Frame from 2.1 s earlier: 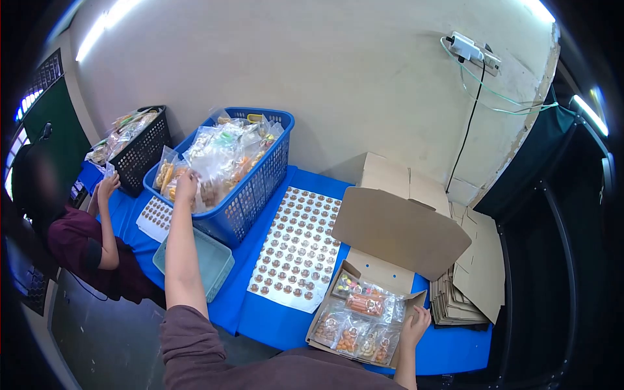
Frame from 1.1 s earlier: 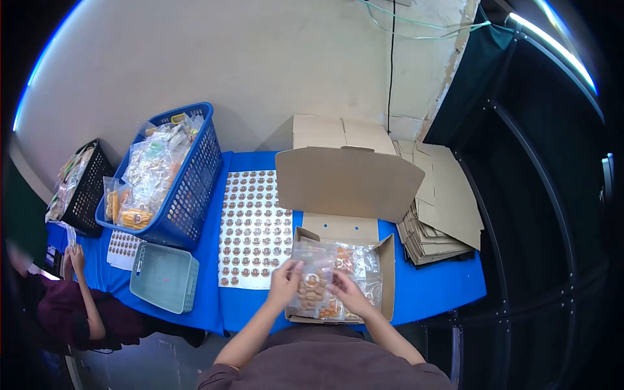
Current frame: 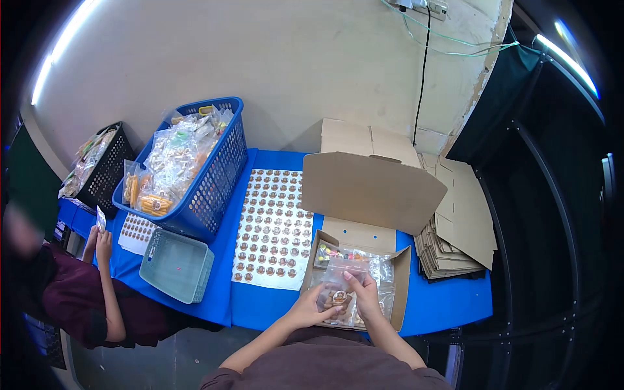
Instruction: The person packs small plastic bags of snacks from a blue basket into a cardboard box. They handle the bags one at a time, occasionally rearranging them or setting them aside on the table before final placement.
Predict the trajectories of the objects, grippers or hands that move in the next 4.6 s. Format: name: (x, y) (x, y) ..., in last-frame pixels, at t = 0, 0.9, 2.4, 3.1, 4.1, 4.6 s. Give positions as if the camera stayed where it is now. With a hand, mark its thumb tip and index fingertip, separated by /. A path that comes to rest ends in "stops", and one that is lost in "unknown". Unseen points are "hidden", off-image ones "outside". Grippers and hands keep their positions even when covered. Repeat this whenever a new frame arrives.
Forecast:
clear bag of round brown snacks: (338, 291) (330, 283) (331, 283) (325, 282) (315, 296) (318, 289)
left hand: (338, 303)/(336, 291) (318, 293)/(319, 271) (333, 298)/(331, 284) (329, 293)/(330, 285) (315, 295)/(313, 290) (315, 292)/(320, 267)
right hand: (348, 276)/(346, 271) (347, 285)/(343, 272) (334, 282)/(342, 264) (348, 273)/(338, 264) (328, 293)/(318, 291) (332, 286)/(329, 266)

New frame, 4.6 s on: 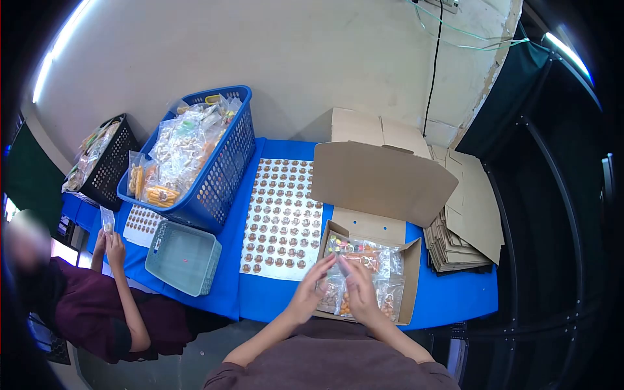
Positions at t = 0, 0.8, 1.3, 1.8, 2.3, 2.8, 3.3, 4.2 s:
clear bag of round brown snacks: (332, 281) (336, 285) (328, 286) (322, 295) (331, 288) (399, 275) (382, 293) (396, 309)
left hand: (330, 285)/(334, 259) (316, 284)/(323, 271) (327, 294)/(325, 276) (310, 289)/(322, 285) (324, 293)/(325, 283) (329, 299)/(332, 284) (334, 306)/(335, 299) (343, 303)/(345, 288)
right hand: (346, 279)/(343, 258) (351, 274)/(346, 270) (328, 292)/(326, 275) (333, 287)/(325, 283) (329, 294)/(331, 272) (424, 261)/(419, 258) (388, 291)/(402, 281) (401, 304)/(407, 292)

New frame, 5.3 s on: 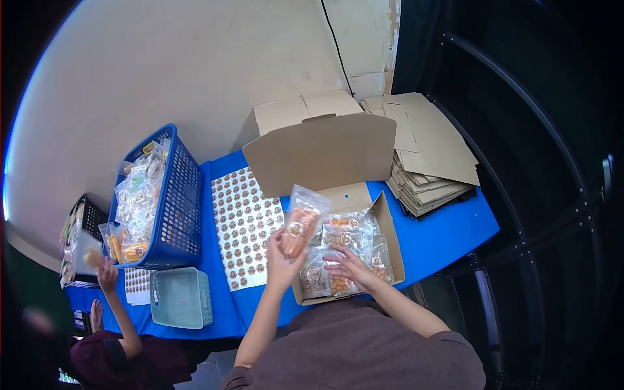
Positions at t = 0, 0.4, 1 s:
clear bag of orange snack sticks: (300, 226) (385, 230) (392, 252)
left hand: (306, 250)/(282, 232) (348, 280)/(354, 258) (339, 255)/(339, 223)
right hand: (338, 258)/(331, 250) (389, 223)/(392, 216) (389, 246)/(390, 242)

